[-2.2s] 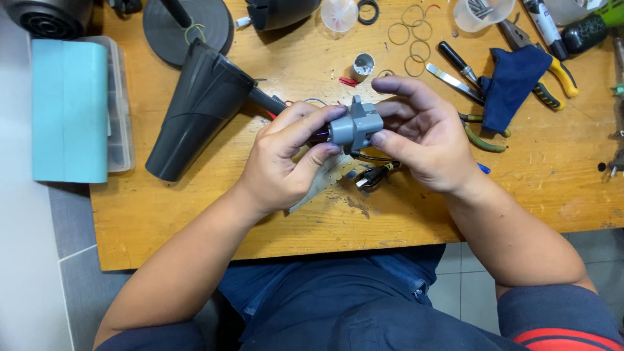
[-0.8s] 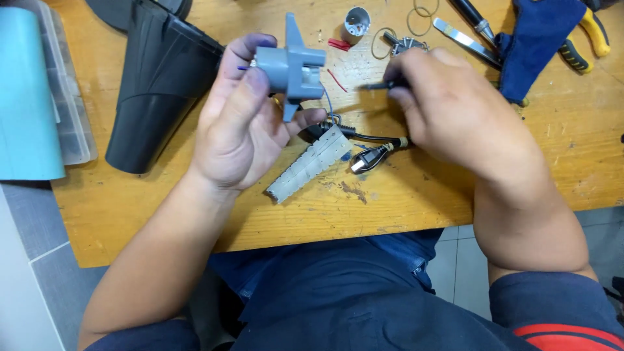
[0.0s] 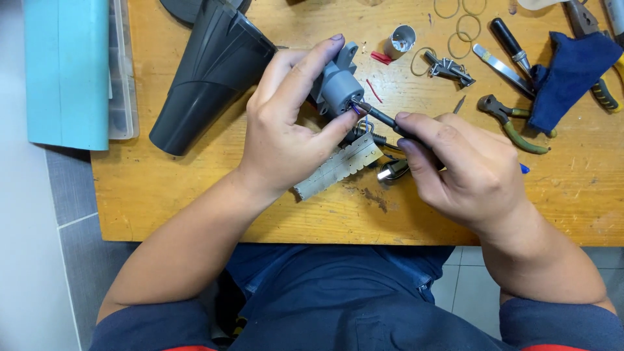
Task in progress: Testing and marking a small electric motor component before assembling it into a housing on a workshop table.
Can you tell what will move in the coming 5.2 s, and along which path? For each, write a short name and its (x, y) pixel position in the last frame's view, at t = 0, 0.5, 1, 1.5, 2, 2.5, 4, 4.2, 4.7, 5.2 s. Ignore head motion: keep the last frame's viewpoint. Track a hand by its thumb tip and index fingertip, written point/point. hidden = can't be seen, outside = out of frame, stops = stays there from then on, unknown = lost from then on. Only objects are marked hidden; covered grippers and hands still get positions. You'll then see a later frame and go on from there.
small motor in gray plastic mount: (337, 86) (337, 88) (337, 92) (342, 98) (341, 98) (343, 96) (347, 100) (341, 96) stops
black screwdriver: (402, 130) (402, 135) (401, 134) (405, 131) (406, 132) (410, 127) (414, 123) stops
left hand: (355, 108)/(335, 42) (352, 104)/(339, 50) (346, 106)/(341, 57) (351, 111)/(348, 61) (352, 113)/(343, 60) (363, 114)/(337, 69) (362, 118)/(347, 71) (357, 115)/(340, 66) (359, 112)/(337, 62) (362, 115)/(343, 64)
right hand: (406, 139)/(403, 117) (407, 145)/(397, 124) (402, 144)/(395, 123) (410, 134)/(407, 133) (401, 141)/(413, 121) (415, 129)/(415, 127) (419, 132)/(430, 112) (414, 127)/(436, 130) (420, 124)/(434, 118) (414, 130)/(441, 124)

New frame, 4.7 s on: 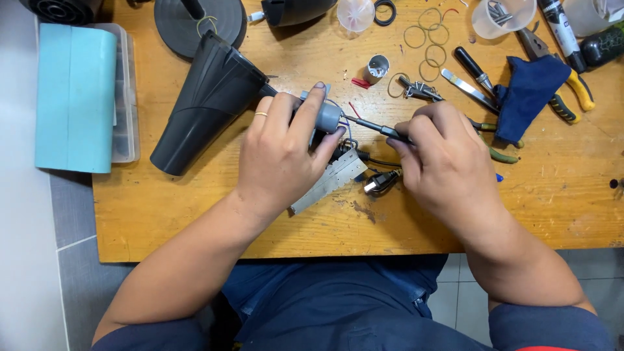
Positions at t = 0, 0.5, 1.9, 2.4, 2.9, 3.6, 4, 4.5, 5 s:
small motor in gray plastic mount: (323, 115) (327, 116) (334, 120) (350, 132) (335, 121) (327, 107) (323, 106) (324, 105) (329, 108)
black screwdriver: (390, 133) (391, 136) (400, 132) (394, 127) (419, 102) (385, 136) (383, 137) (381, 139) (379, 145)
left hand: (341, 130)/(319, 87) (344, 132)/(324, 89) (350, 139)/(334, 93) (359, 147)/(350, 107) (352, 138)/(337, 94) (343, 127)/(329, 83) (339, 124)/(326, 82) (332, 123)/(328, 85) (329, 120)/(338, 90)
right hand: (397, 139)/(409, 133) (393, 145)/(416, 138) (379, 138)/(385, 126) (371, 136)/(371, 140) (401, 112)/(409, 110) (386, 145)/(380, 121) (386, 141)/(381, 129) (387, 146)/(380, 131) (381, 145)/(389, 172)

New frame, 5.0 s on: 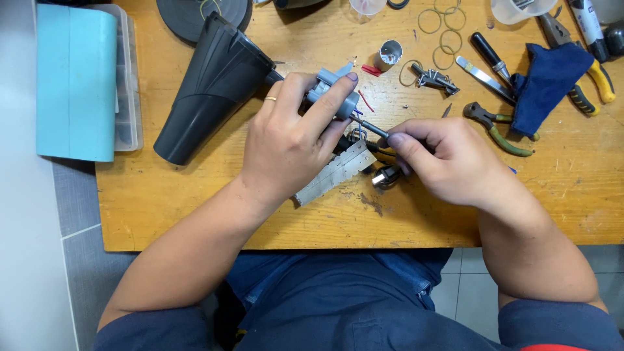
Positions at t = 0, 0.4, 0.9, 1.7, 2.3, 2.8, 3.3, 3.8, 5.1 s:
black screwdriver: (389, 137) (392, 135) (390, 137) (396, 141) (397, 141) (393, 136) (396, 130) stops
left hand: (338, 110)/(349, 79) (341, 116)/(339, 78) (338, 121)/(335, 79) (345, 126)/(340, 89) (348, 127)/(345, 88) (342, 119)/(338, 80) stops
right hand: (391, 137)/(399, 165) (391, 140)/(394, 132) (386, 141)/(391, 130) (390, 147)/(389, 122) (397, 146)/(400, 129) (389, 143)/(393, 131) (400, 138)/(412, 127) (399, 137)/(408, 126) (395, 133)/(401, 119)

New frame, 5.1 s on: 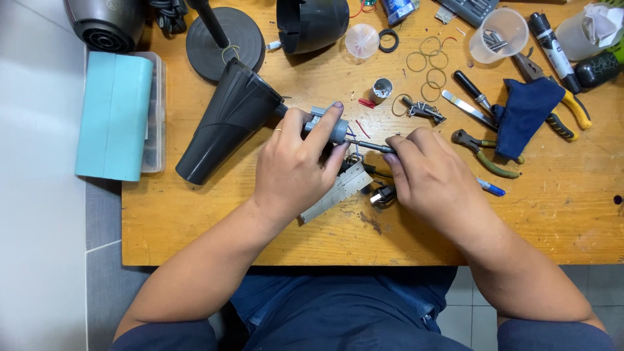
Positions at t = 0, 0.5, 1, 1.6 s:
black screwdriver: (389, 150) (390, 152) (390, 154) (407, 151)
right hand: (389, 155)/(393, 144) (391, 155)/(396, 146) (389, 158)/(390, 146) (381, 157)/(387, 130)

